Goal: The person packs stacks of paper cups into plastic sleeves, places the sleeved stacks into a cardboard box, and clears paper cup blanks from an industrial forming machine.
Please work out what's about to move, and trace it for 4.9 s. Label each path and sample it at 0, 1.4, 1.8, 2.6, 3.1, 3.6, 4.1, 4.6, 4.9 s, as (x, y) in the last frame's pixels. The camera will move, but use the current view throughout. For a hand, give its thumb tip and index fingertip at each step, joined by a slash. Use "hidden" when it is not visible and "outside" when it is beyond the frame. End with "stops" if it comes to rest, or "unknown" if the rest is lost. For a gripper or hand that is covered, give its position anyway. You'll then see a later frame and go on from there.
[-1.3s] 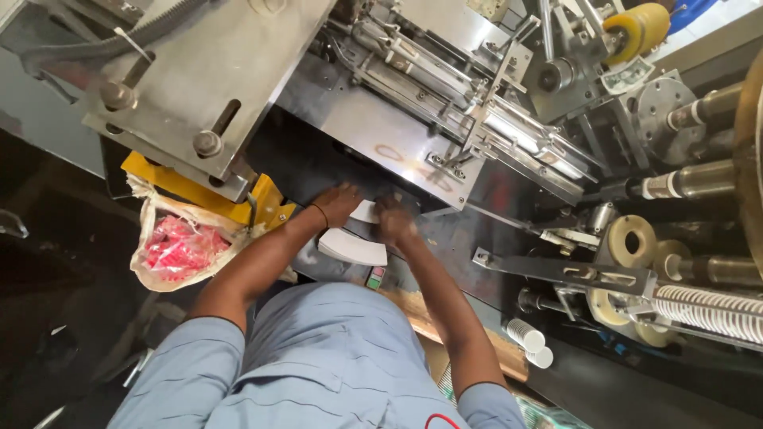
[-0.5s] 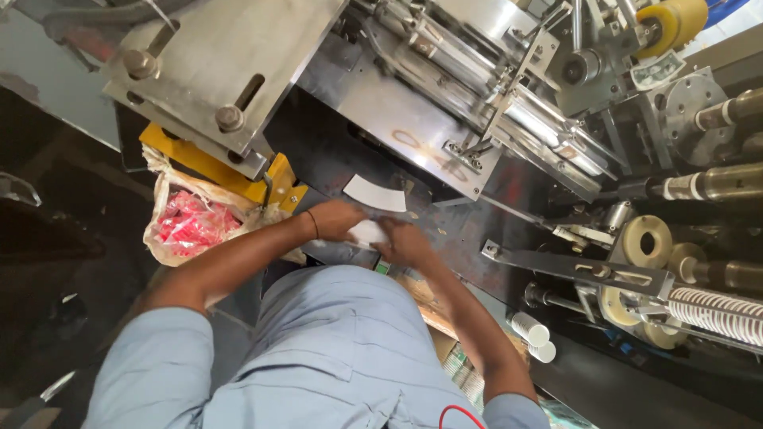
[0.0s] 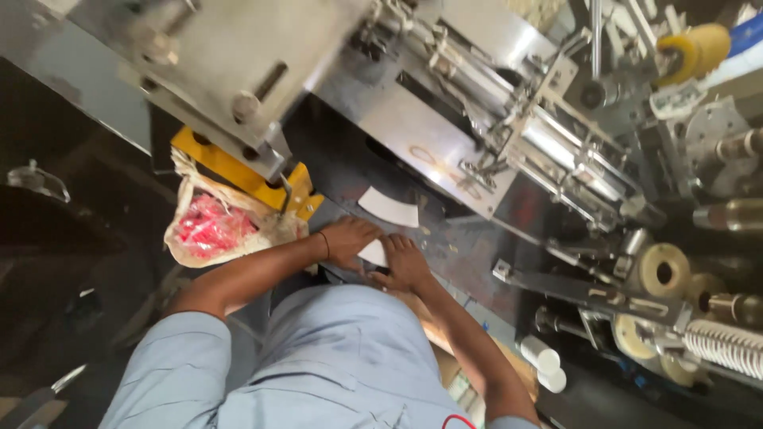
left hand: (363, 260)/(381, 228) (369, 236)/(377, 227) (360, 253)/(376, 234) (381, 218)/(390, 196) (368, 251)/(366, 241) (358, 251)/(371, 234) (383, 224)/(393, 198) (376, 219)/(387, 196) (381, 213)/(392, 198)
right hand: (377, 266)/(383, 231) (390, 252)/(393, 231) (375, 265)/(382, 238) (396, 227)/(402, 200) (386, 261)/(389, 238) (378, 266)/(384, 239) (401, 228)/(404, 202) (397, 232)/(406, 195) (403, 216)/(410, 199)

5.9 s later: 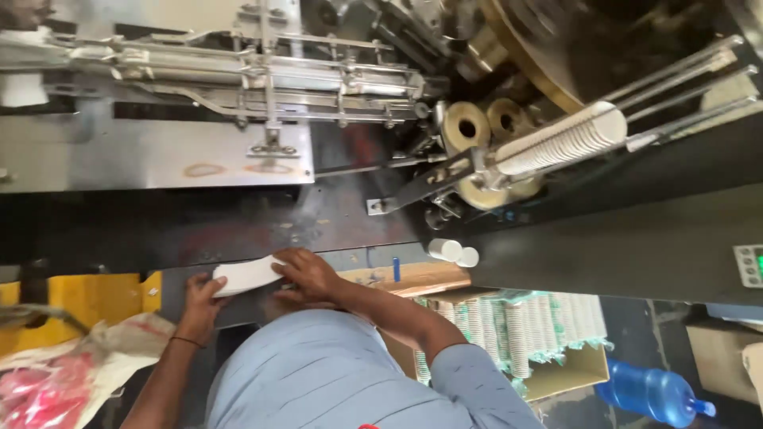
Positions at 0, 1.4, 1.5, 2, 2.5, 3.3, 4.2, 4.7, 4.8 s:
thick stack of white paper cup blanks: (247, 276) (347, 238) (345, 241) (346, 243) (343, 249) (350, 254) (181, 408) outside outside
left hand: (222, 281)/(208, 272) (323, 237)/(311, 214) (323, 241)/(313, 219) (326, 241)/(310, 220) (334, 252)/(311, 228) (345, 272)/(330, 237) outside outside outside
right hand: (277, 295)/(274, 264) (372, 227)/(373, 208) (369, 229)/(371, 209) (363, 236)/(371, 213) (361, 233)/(360, 219) (374, 270)/(360, 218) (189, 382)/(172, 356) outside outside

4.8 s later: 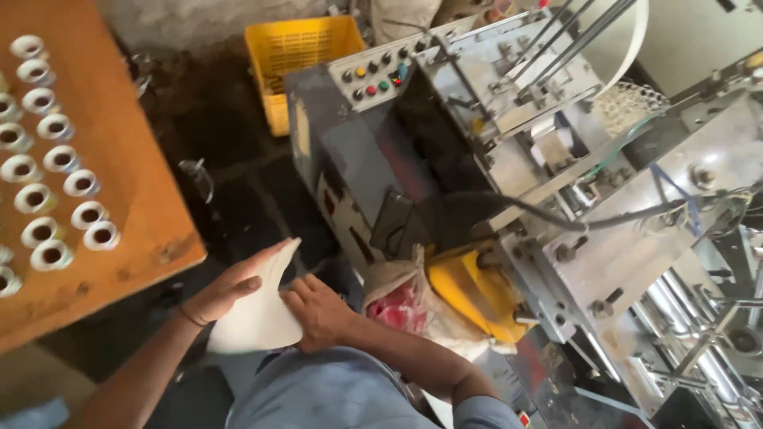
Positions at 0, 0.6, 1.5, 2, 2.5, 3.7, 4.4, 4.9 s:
thick stack of white paper cup blanks: (259, 310) (366, 178) (354, 152) outside outside hidden hidden hidden
left hand: (254, 276)/(283, 241) (361, 189)/(388, 138) (340, 136)/(367, 132) unknown
right hand: (294, 332)/(284, 292) (370, 202)/(385, 178) (350, 175)/(384, 167) outside (612, 11)/outside (372, 337)/(381, 346) outside outside

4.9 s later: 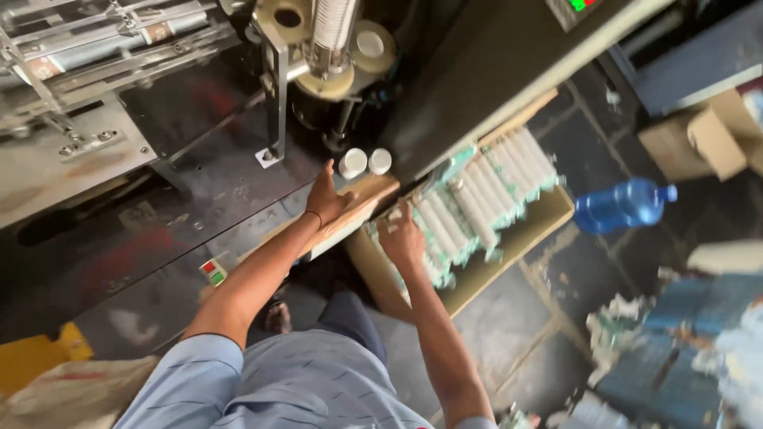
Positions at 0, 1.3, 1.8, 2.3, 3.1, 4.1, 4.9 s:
short stack of white paper cups: (352, 163) (272, 230) (276, 214) hidden hidden hidden hidden
short stack of white paper cups: (379, 161) (271, 213) (279, 197) hidden hidden hidden hidden
long stack of nested paper cups: (334, 21) outside outside (312, 174) (281, 225) (274, 228) (281, 240)
few nested white paper cups: hidden hidden hidden hidden (330, 195) (304, 158) (304, 158)
left hand: (355, 193)/(328, 158) (295, 250)/(274, 221) (298, 237)/(274, 206) (286, 235)/(272, 206) (318, 223)/(299, 199) (295, 236)/(280, 214) (332, 232)/(327, 222)
right hand: (379, 223)/(402, 198) outside outside (342, 157)/(343, 109) (317, 208)/(330, 190) (387, 194)/(389, 192) (438, 191)/(449, 197)

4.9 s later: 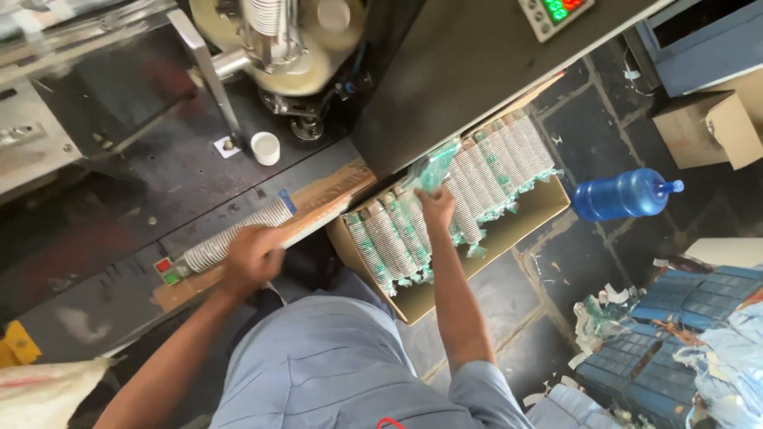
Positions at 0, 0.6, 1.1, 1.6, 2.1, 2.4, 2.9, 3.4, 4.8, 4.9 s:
long stack of nested paper cups: (236, 237) (236, 237) (236, 237) (236, 237) (236, 237) (236, 237) (232, 239) (233, 234) (298, 231) (275, 269)
clear plastic sleeve with green print: (434, 168) (576, 171) (365, 260) (297, 281) (237, 291) (253, 283) (202, 255) (227, 241) (299, 221) (271, 264)
left hand: (289, 245)/(284, 233) (433, 187)/(437, 163) (376, 263)/(372, 245) (267, 271)/(273, 262) (224, 248)/(226, 244) (228, 266)/(234, 264) (205, 274)/(188, 252) (241, 240)/(222, 223) (317, 283)/(283, 234) (308, 277)/(272, 239)
right hand: (417, 191)/(429, 197) (657, 214)/(637, 209) (374, 263)/(370, 250) (291, 247)/(297, 251) (253, 320)/(248, 324) (242, 254)/(232, 240) (281, 228)/(260, 208) (248, 241)/(228, 223) (321, 196)/(314, 197) (297, 270)/(292, 266)

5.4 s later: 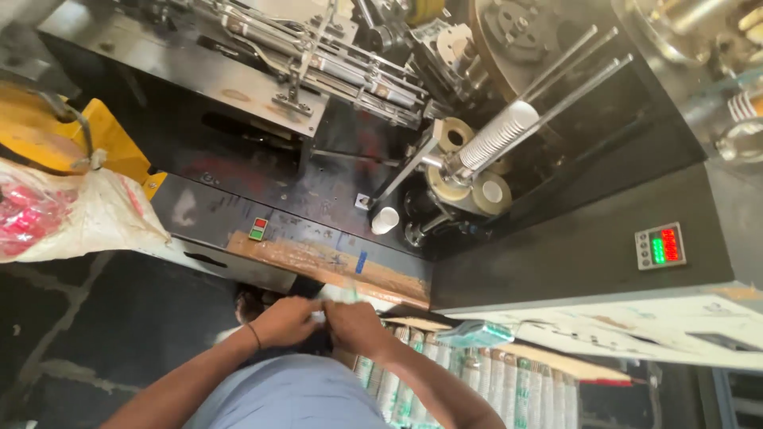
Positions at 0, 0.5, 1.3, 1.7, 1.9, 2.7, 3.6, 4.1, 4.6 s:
long stack of nested paper cups: (337, 299) (376, 323) (353, 292) (333, 322) (340, 338) (461, 402) (434, 384) stops
clear plastic sleeve with green print: (340, 297) (376, 320) (336, 297) (334, 326) (337, 338) (459, 402) (434, 384) stops
few nested white paper cups: (385, 220) (385, 220) (385, 220) (385, 220) (385, 220) (385, 220) (380, 212) (306, 235) (307, 211)
stack of nested white paper cups: (498, 135) (498, 135) (498, 135) (498, 135) (498, 135) (498, 135) (498, 135) (532, 119) (540, 15)
left hand: (319, 324)/(316, 317) (334, 276)/(335, 272) (289, 274)/(294, 272) (321, 307)/(321, 311) (341, 325)/(335, 325) (369, 311)/(384, 284) (389, 225)/(368, 194) (316, 249)/(311, 224) (310, 227)/(312, 199)
right hand: (324, 329)/(326, 310) (333, 297)/(320, 308) (286, 280)/(294, 275) (330, 315)/(336, 317) (343, 342)/(367, 323) outside (392, 305)/(429, 292) (478, 145)/(520, 124) (469, 91)/(496, 50)

